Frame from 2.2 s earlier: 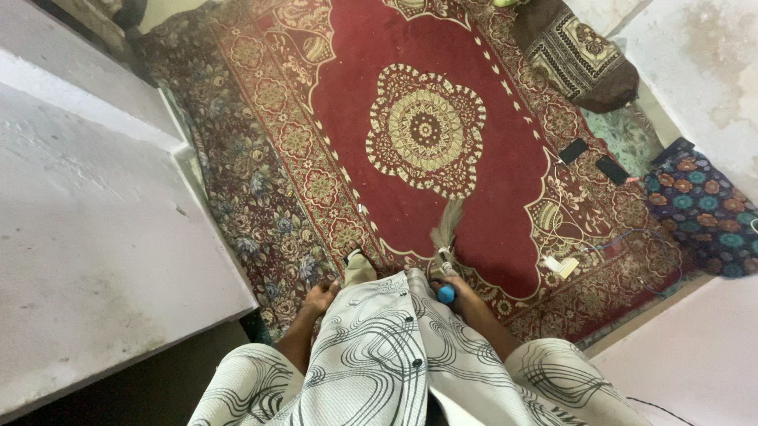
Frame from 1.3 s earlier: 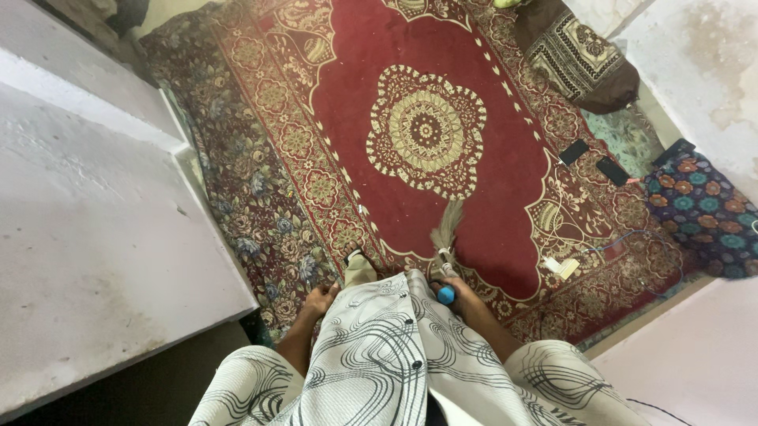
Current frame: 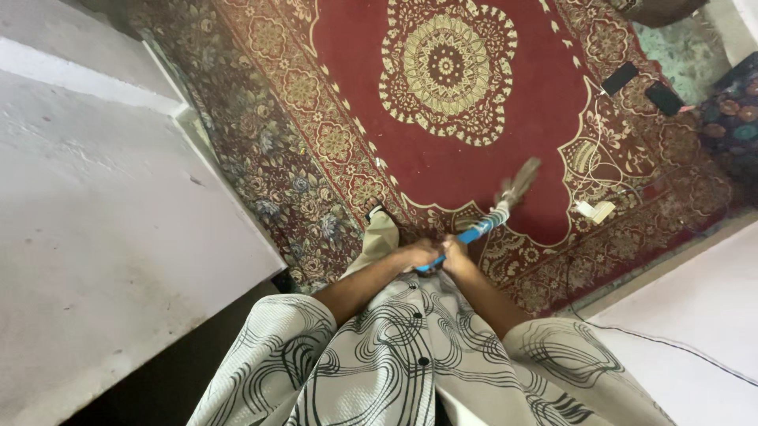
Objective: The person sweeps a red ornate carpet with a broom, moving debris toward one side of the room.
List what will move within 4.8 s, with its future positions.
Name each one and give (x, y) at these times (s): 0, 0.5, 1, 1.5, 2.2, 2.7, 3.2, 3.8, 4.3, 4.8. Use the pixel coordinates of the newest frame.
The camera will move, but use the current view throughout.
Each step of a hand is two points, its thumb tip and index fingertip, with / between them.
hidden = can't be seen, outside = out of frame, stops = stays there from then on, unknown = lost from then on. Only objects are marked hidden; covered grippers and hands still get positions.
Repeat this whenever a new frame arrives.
grass broom with blue handle: (488, 221) (350, 185) (337, 138) (466, 175) (371, 146) (417, 128) (428, 193) (315, 116) (324, 120) (320, 150)
left hand: (448, 249)/(444, 263) (352, 223)/(349, 239) (343, 215)/(315, 197) (397, 232)/(406, 205) (377, 232)/(361, 203) (390, 244)/(374, 190) (388, 239)/(393, 218) (342, 201)/(332, 186) (359, 181)/(356, 185) (353, 159)/(366, 179)
right hand: (438, 218)/(432, 215) (317, 209)/(315, 215) (322, 196)/(326, 202) (405, 199)/(403, 211) (348, 193)/(353, 192) (378, 186)/(388, 183) (390, 197)/(385, 200) (321, 176)/(324, 178) (386, 169)/(410, 172) (390, 156)/(403, 143)

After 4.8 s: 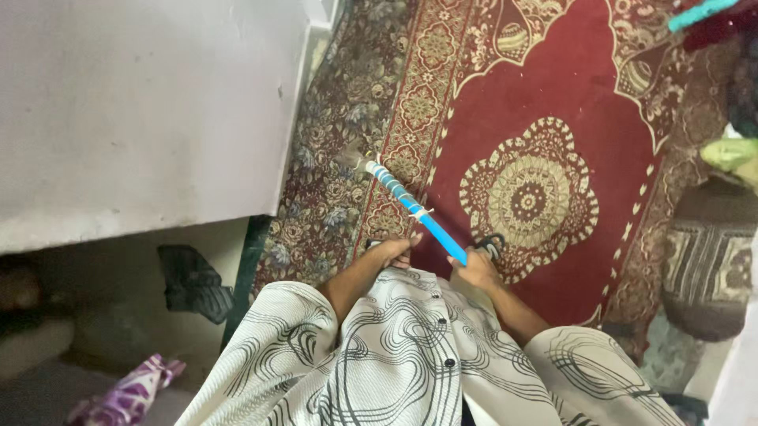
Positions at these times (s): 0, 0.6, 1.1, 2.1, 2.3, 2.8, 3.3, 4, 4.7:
grass broom with blue handle: (406, 199) (475, 221) (469, 254) (522, 223) (554, 197) (535, 212) (522, 260) (589, 179) (562, 194)
left hand: (423, 233)/(413, 247) (482, 250)/(495, 264) (509, 300)/(523, 313) (622, 295)/(610, 295) (627, 284)/(614, 285) (634, 293)/(611, 286) (617, 298)/(590, 293) (609, 290)/(586, 287) (591, 275)/(598, 278)
right hand: (450, 260)/(466, 259) (493, 264)/(502, 271) (486, 292)/(496, 278) (533, 246)/(537, 228) (554, 222)/(565, 199) (563, 258)/(571, 263) (576, 273)/(587, 272) (597, 203)/(597, 216) (593, 244)/(596, 253)

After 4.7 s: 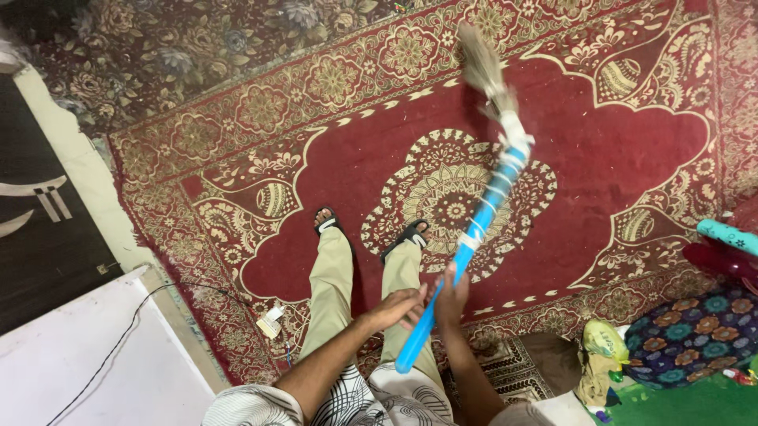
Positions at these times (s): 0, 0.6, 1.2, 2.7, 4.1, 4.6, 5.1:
grass broom with blue handle: (491, 199) (392, 108) (491, 200) (401, 184) (406, 123) (437, 126) (348, 116)
left hand: (421, 289)/(423, 301) (393, 209)/(401, 223) (392, 289)/(379, 285) (372, 309)/(395, 334) (391, 232)/(406, 241) (399, 258)/(406, 265) (395, 236)/(410, 241)
right hand: (455, 266)/(447, 277) (384, 163)/(393, 165) (463, 208)/(458, 221) (389, 258)/(386, 269) (400, 185)/(393, 200) (409, 202)/(406, 211) (369, 185)/(378, 195)

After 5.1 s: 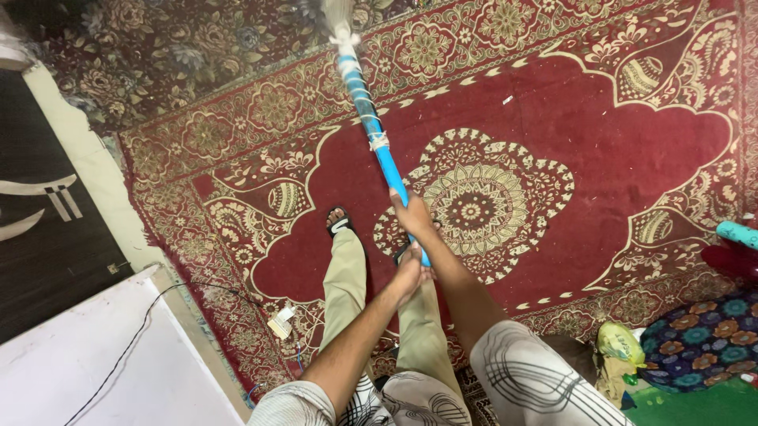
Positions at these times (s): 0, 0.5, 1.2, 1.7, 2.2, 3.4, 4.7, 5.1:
grass broom with blue handle: (370, 118) (439, 133) (451, 131) (391, 106) (490, 139) (449, 140) (440, 103) (514, 142)
left hand: (416, 242)/(431, 247) (427, 245)/(431, 261) (411, 269)/(417, 273) (409, 223)/(422, 235) (424, 238)/(427, 255) (415, 250)/(420, 264) (420, 208)/(427, 219) (431, 209)/(429, 228)
right hand: (391, 190)/(399, 199) (428, 201)/(422, 217) (422, 211)/(418, 219) (396, 170)/(401, 184) (450, 195)/(441, 204) (427, 203)/(420, 218) (428, 156)/(422, 171) (474, 174)/(458, 185)

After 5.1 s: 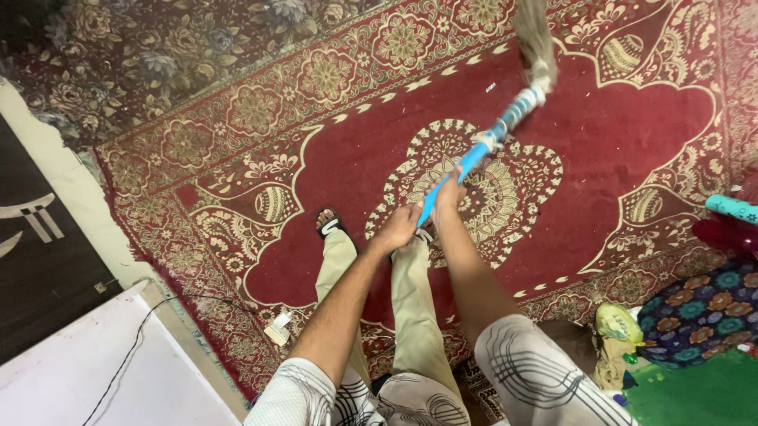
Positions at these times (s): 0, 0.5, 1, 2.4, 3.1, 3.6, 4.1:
grass broom with blue handle: (500, 128) (446, 99) (454, 115) (486, 192) (520, 190) (443, 87) (552, 79)
left hand: (419, 203)/(418, 223) (404, 233)/(413, 239) (409, 226)/(419, 234) (446, 311)/(430, 286) (470, 351)/(469, 317) (494, 245)/(475, 213) (508, 208)/(511, 196)
right hand: (461, 164)/(446, 177) (422, 169)/(415, 177) (431, 173)/(421, 186) (488, 269)/(491, 282) (499, 277)/(489, 284) (472, 177)/(473, 175) (513, 146)/(502, 160)

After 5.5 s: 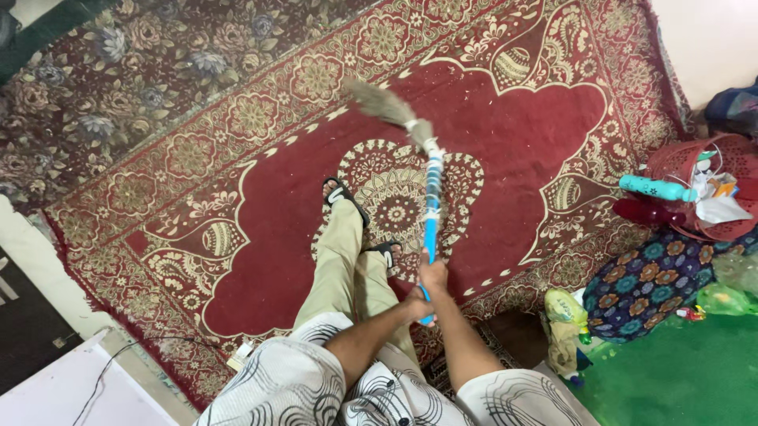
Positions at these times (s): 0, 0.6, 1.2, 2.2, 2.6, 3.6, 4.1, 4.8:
grass broom with blue handle: (432, 189) (471, 188) (382, 177) (466, 177) (392, 136) (427, 159) (432, 182) (459, 172)
left hand: (448, 302)/(444, 300) (433, 298)/(432, 291) (435, 308)/(414, 288) (437, 311)/(431, 286) (432, 265)/(417, 243) (401, 303)/(393, 276) (412, 297)/(411, 280) (414, 312)/(408, 288)
right hand: (424, 247)/(425, 262) (439, 239)/(431, 252) (398, 258)/(401, 265) (438, 249)/(432, 256) (399, 211)/(399, 219) (404, 237)/(398, 234) (412, 241)/(404, 254) (424, 246)/(416, 255)

